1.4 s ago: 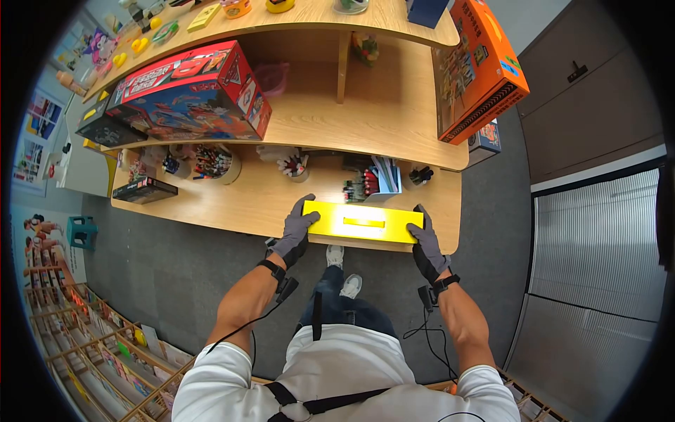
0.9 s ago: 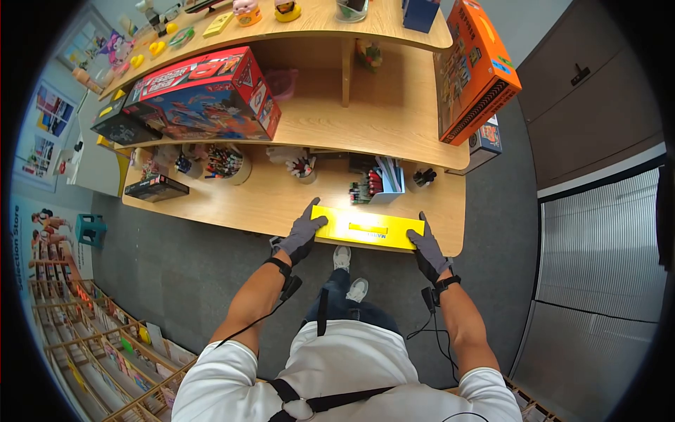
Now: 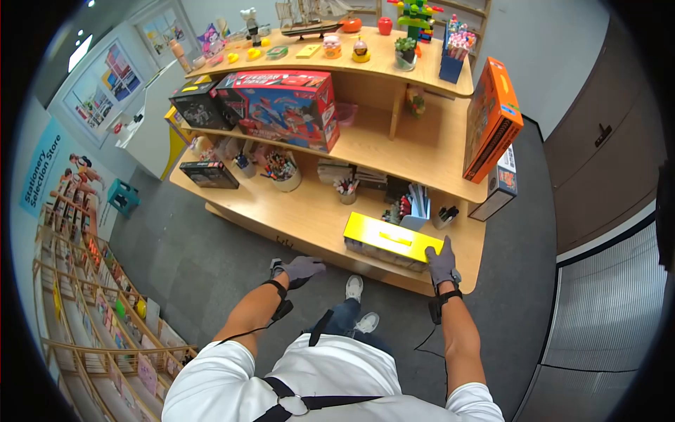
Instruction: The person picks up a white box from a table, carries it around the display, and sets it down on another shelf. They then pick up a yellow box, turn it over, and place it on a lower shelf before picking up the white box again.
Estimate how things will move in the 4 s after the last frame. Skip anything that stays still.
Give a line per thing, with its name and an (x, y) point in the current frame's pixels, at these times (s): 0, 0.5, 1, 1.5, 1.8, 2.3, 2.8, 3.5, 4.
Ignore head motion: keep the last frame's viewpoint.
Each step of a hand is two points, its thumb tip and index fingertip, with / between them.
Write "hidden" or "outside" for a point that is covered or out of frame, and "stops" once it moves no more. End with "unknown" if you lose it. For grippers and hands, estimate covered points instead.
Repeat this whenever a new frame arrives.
yellow marble run box: (390, 241) (387, 241) (354, 229) (310, 213) (298, 209) (299, 210) (305, 213) stops
left hand: (324, 268)/(322, 262) (302, 263)/(295, 253) (330, 237)/(333, 209) (312, 226)/(321, 195) (301, 221)/(310, 193) (304, 215)/(310, 195) (305, 220)/(311, 193) (409, 282)/(431, 256) (524, 240)/(524, 208)
right hand: (427, 249)/(446, 237) (423, 246)/(442, 232) (385, 236)/(405, 223) (336, 223)/(362, 208) (323, 218)/(349, 202) (324, 218)/(348, 201) (349, 249)/(359, 241) (443, 402)/(447, 400) (433, 407)/(436, 404)

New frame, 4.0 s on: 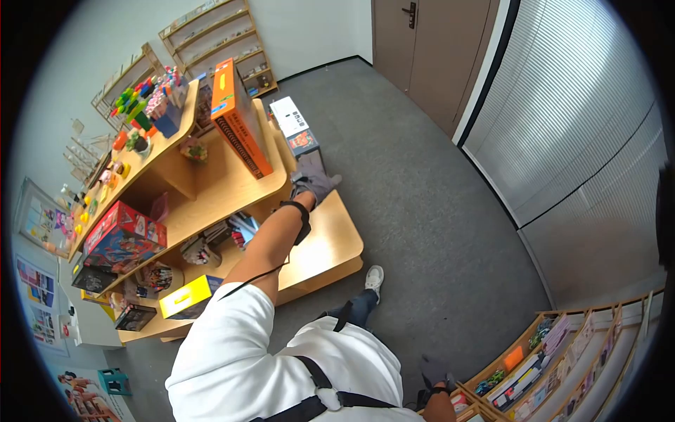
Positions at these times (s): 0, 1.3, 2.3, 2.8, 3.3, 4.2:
white-topped toy box: (297, 135) (317, 145) (338, 176) (326, 176) (310, 140) (299, 126)
left hand: (339, 180)/(318, 156) (327, 160)/(302, 143) (355, 217)/(327, 192) (347, 224)/(332, 191) (340, 168)/(322, 147) (328, 145)/(308, 130)
right hand: (420, 361)/(425, 355) (469, 269)/(472, 269) (381, 193)/(378, 181) (326, 165)/(325, 169) (308, 134)/(307, 136) (288, 113)/(286, 98)

